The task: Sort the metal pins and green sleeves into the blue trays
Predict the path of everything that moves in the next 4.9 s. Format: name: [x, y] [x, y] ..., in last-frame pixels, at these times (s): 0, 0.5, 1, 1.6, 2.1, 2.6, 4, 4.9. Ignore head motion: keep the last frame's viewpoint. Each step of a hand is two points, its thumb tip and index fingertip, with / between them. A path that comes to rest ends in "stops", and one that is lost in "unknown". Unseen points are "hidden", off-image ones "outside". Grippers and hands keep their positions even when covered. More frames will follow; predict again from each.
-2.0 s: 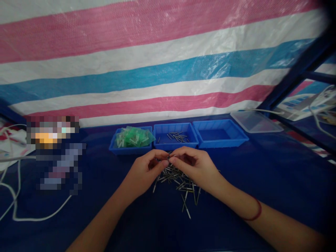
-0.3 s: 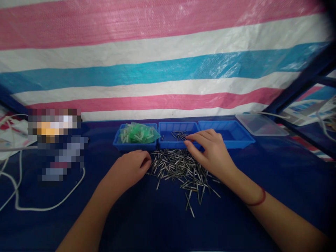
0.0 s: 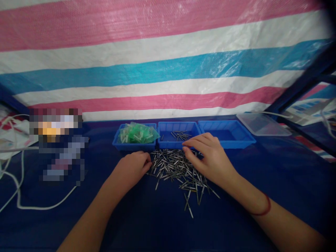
thin metal pin: hidden hidden [173, 157] [176, 155] [179, 136] hidden hidden hidden
thin metal pin: hidden hidden hidden hidden hidden hidden [174, 155] [184, 130]
left hand: [150, 163]/[149, 166] [159, 158]/[160, 161] [172, 159]/[171, 158] [169, 155]/[170, 154] [163, 149]/[165, 142] [164, 159]/[167, 157] [171, 155]/[172, 156] [165, 150]/[170, 144]
right hand: [185, 149]/[183, 148] [173, 165]/[171, 158] [175, 162]/[172, 162] [178, 159]/[180, 159] [180, 143]/[181, 143] [187, 141]/[185, 142] [176, 160]/[173, 160] [185, 135]/[186, 138]

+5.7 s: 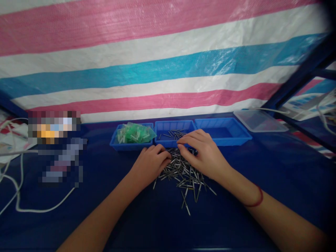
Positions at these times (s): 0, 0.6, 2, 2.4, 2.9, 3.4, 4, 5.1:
left hand: [170, 161]/[169, 160] [164, 152]/[165, 155] [162, 157]/[165, 156] [167, 159]/[167, 158] [166, 159]/[166, 160] [167, 155]/[169, 157] [169, 157]/[170, 157] [163, 161]/[163, 162]
right hand: [180, 147]/[178, 147] [170, 163]/[172, 160] [179, 136]/[179, 134] [178, 144]/[175, 142] [179, 147]/[176, 147] [174, 153]/[176, 156] [177, 154]/[175, 156] [178, 145]/[176, 145]

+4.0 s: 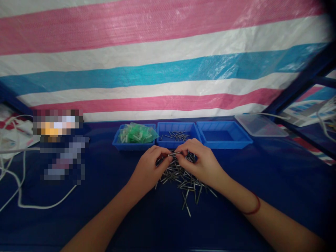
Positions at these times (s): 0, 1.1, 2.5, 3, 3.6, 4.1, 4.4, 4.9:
thin metal pin: hidden hidden hidden hidden [171, 154] [171, 157] [176, 138] hidden
left hand: [171, 158]/[172, 158] [165, 161]/[165, 162] [167, 168]/[169, 168] [166, 165]/[166, 165] [170, 157]/[171, 155] [170, 159]/[169, 159] [163, 156]/[164, 151] [163, 165]/[162, 164]
right hand: [179, 155]/[177, 157] [180, 146]/[178, 146] [174, 160]/[175, 163] [174, 160]/[175, 162] [173, 157]/[174, 159] [176, 158]/[172, 157] [180, 142]/[177, 141] [182, 146]/[179, 142]

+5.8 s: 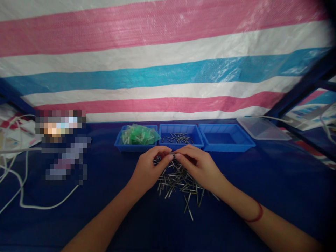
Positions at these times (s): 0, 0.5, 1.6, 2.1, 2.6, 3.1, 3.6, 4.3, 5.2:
left hand: [171, 157]/[171, 154] [169, 155]/[171, 154] [170, 164]/[171, 162] [169, 165]/[172, 163] [168, 165]/[168, 166] [171, 156]/[172, 159] [174, 160]/[175, 159] [169, 181]/[171, 183] [165, 172]/[166, 174]
right hand: [177, 156]/[172, 157] [177, 157]/[175, 155] [189, 147]/[185, 144] [187, 150]/[182, 148] [185, 153]/[180, 152] [177, 157]/[176, 156] [178, 157]/[173, 157] [191, 142]/[190, 138] [189, 150]/[184, 146]

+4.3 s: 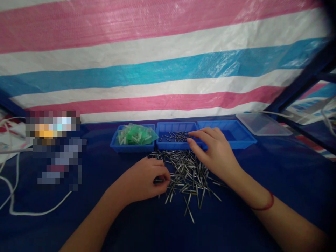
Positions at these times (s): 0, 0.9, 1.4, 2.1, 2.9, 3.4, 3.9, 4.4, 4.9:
thin metal pin: hidden hidden hidden hidden [174, 160] [175, 149] hidden hidden hidden
left hand: [167, 182]/[169, 185] [163, 173]/[164, 175] [164, 175]/[163, 177] [162, 164]/[162, 166] [178, 166]/[176, 166] [169, 158]/[168, 152] [175, 183]/[176, 181] [169, 179]/[173, 181] [175, 183]/[174, 182]
right hand: [189, 141]/[188, 136] [187, 149]/[182, 146] [181, 157]/[177, 155] [175, 163]/[174, 160] [177, 161]/[177, 162] [182, 152]/[180, 154] [193, 139]/[192, 140] [188, 148]/[185, 149] [185, 153]/[182, 153]

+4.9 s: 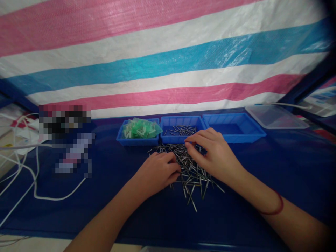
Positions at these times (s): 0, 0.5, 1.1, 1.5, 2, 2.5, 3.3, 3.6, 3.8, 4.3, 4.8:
left hand: [178, 174]/[178, 173] [177, 173]/[176, 173] [175, 154]/[175, 151] [174, 151]/[175, 149] [176, 153]/[178, 152] [184, 173]/[188, 173] [187, 177]/[187, 173] [182, 174]/[189, 175] [183, 176]/[185, 174] [180, 154]/[180, 156] [176, 149]/[178, 151]
right hand: [188, 145]/[185, 146] [185, 149]/[182, 149] [178, 156]/[177, 159] [178, 153]/[177, 153] [180, 152]/[181, 152] [198, 130]/[195, 126] [191, 141]/[185, 141] [190, 142]/[185, 142] [190, 143]/[184, 143] [186, 148]/[182, 148] [177, 153]/[179, 152]

